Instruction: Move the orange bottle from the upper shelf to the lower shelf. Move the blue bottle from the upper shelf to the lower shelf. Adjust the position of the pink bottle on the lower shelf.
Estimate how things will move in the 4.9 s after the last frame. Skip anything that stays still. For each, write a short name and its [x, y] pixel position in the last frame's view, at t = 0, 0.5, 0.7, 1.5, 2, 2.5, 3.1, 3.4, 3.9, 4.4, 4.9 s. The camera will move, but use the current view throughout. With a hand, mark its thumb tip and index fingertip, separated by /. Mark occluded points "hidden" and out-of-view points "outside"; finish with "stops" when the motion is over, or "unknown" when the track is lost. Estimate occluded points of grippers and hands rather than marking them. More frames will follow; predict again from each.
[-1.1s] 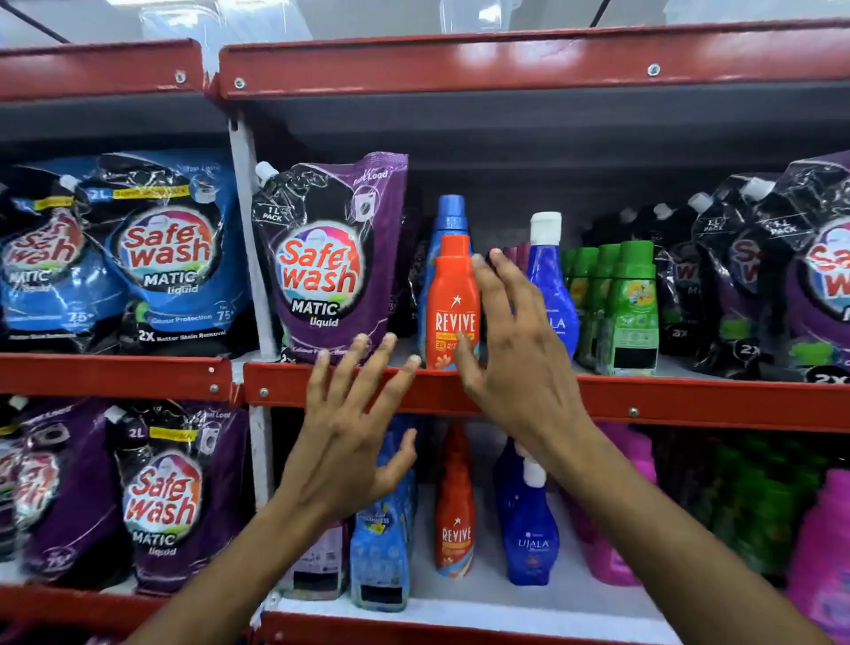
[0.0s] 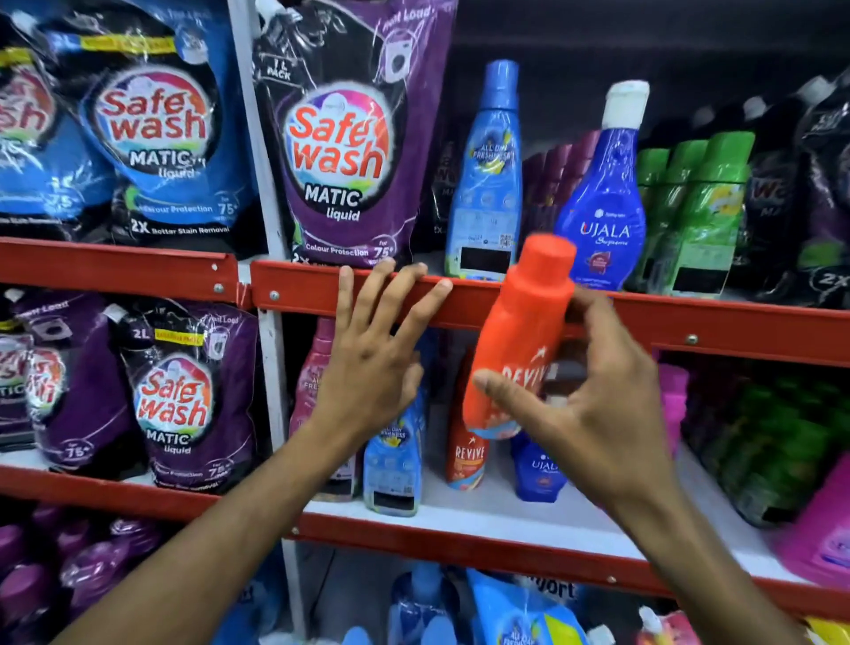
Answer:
orange Revive bottle: [518, 343] [482, 472] [477, 468] [475, 477] stops
blue Ujala bottle: [606, 202] [606, 202] [606, 202] [606, 202] [606, 202] [650, 157] [623, 413] [575, 456] [555, 478] stops
left hand: [408, 356]/[437, 275] [402, 349]/[435, 274] [408, 353]/[435, 275] [446, 347]/[436, 280] [512, 364]/[522, 274] [500, 355]/[517, 264] [508, 357]/[521, 270] [504, 360]/[519, 271] [506, 365]/[521, 273] [620, 570]/[641, 486] [659, 641]/[667, 552]
right hand: [478, 374]/[538, 289] [456, 488]/[497, 445] [450, 484]/[493, 445] [530, 387]/[558, 353] [560, 242]/[654, 185] [584, 211]/[705, 142] [577, 450]/[650, 393] [536, 492]/[598, 446] [518, 511]/[574, 467] [627, 535]/[679, 491] [804, 543]/outside

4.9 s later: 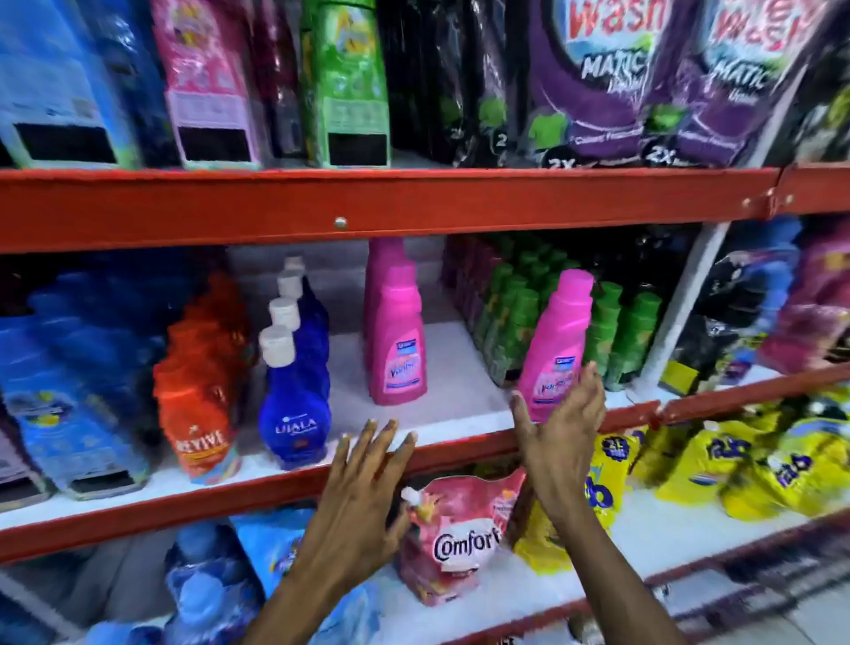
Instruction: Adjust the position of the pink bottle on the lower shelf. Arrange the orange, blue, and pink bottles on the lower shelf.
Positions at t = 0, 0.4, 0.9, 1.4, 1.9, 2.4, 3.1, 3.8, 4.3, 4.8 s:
pink Vanish bottle: [555, 348] [558, 340] [445, 347] [412, 361] stops
left hand: [406, 515]/[409, 438] [390, 512]/[396, 451] [365, 528]/[371, 460] [365, 526]/[370, 460] [230, 493]/[235, 482] [196, 472]/[158, 433] [188, 469]/[170, 439] [241, 466]/[231, 447] [289, 454]/[272, 426] [289, 451]/[274, 420]
right hand: [518, 395]/[589, 370] [519, 387]/[579, 365] [405, 399]/[468, 367] [375, 409]/[437, 379] [302, 435]/[302, 408] [226, 461]/[208, 437] [214, 459]/[206, 427] [319, 456]/[312, 444] [319, 446]/[326, 412] [320, 444]/[329, 411]

